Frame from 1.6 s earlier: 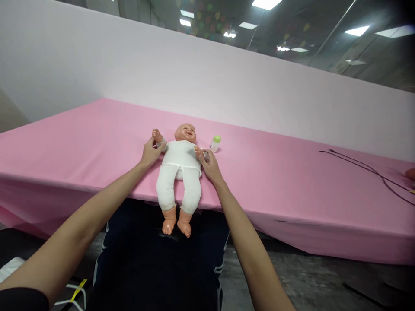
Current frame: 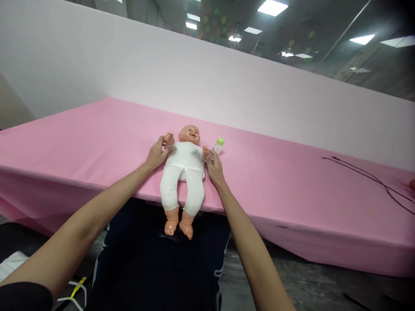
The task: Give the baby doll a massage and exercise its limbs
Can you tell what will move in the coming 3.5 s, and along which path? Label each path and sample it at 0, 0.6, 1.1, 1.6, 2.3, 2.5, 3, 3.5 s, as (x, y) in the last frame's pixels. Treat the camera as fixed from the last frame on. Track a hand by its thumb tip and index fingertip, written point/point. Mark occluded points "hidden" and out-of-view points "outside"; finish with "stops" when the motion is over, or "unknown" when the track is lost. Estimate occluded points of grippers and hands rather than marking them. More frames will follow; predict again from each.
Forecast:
left hand: (173, 147)/(170, 141) (175, 149)/(175, 143) (172, 146)/(171, 140) (164, 140)/(161, 136) (170, 144)/(168, 138) (164, 140)/(163, 136) (169, 144)/(163, 131) (154, 143)/(155, 143)
right hand: (208, 154)/(205, 151) (207, 155)/(205, 152) (204, 158)/(207, 150) (220, 152)/(219, 152) (214, 154)/(214, 152) (217, 153)/(216, 153) (215, 155)/(217, 150) unknown

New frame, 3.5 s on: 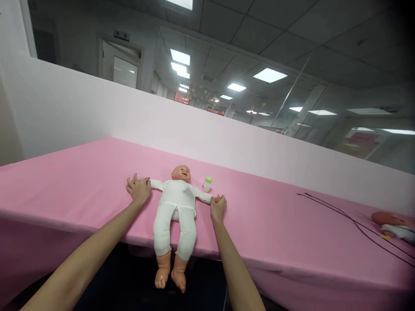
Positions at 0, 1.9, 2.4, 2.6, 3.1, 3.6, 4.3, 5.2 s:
left hand: (148, 180)/(148, 180) (168, 190)/(166, 185) (157, 188)/(157, 182) (139, 188)/(135, 188) (157, 198)/(158, 198) (171, 166)/(165, 173) (170, 172)/(167, 177) (169, 173)/(166, 178)

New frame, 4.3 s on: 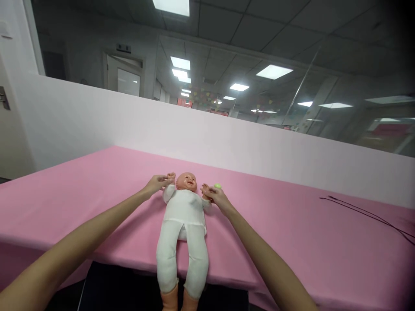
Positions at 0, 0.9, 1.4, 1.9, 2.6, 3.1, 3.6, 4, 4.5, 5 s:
left hand: (174, 182)/(171, 187) (173, 182)/(169, 188) (161, 212)/(165, 208) (173, 182)/(167, 189) (166, 196)/(167, 193) (143, 189)/(140, 191) (192, 226)/(192, 225) (175, 247)/(182, 241) (151, 263)/(175, 252) (153, 281)/(176, 267)
right hand: (202, 193)/(204, 196) (202, 190)/(204, 194) (213, 226)/(205, 220) (204, 187)/(203, 195) (208, 201)/(205, 197) unknown

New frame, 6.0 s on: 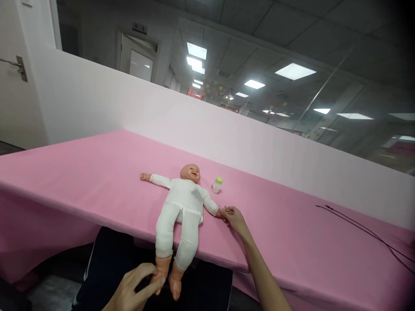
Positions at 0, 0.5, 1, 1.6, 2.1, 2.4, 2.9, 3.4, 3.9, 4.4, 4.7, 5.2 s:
left hand: (151, 281)/(166, 279) (173, 209)/(176, 207) (174, 245)/(175, 244) (141, 261)/(136, 232) (152, 232)/(157, 218) (180, 197)/(178, 193) (143, 238)/(136, 227) (150, 217)/(143, 213) (165, 198)/(158, 198) (139, 268)/(132, 254) (166, 206)/(158, 204) (149, 243)/(138, 237)

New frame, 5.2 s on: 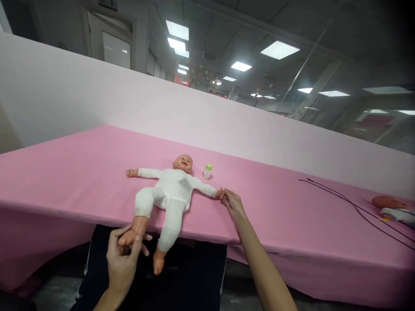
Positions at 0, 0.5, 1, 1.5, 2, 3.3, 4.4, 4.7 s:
left hand: (139, 231)/(129, 227) (143, 272)/(140, 262) (139, 171)/(126, 162) (141, 174)/(134, 175) (178, 171)/(177, 167) (160, 163)/(159, 164) (167, 170)/(164, 170) (149, 158)/(149, 165)
right hand: (221, 187)/(222, 191) (188, 244)/(183, 252) (177, 256)/(171, 247) (214, 262)/(210, 244) (191, 187)/(190, 185) (193, 247)/(192, 226) (178, 204)/(182, 196) (185, 261)/(185, 239)

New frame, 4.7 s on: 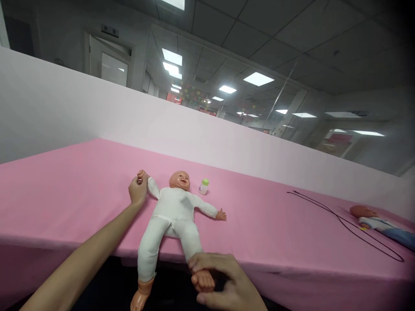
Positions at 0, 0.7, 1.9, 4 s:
right hand: (196, 296)/(193, 269) (213, 284)/(210, 258) (183, 225)/(185, 218) (216, 279)/(201, 256)

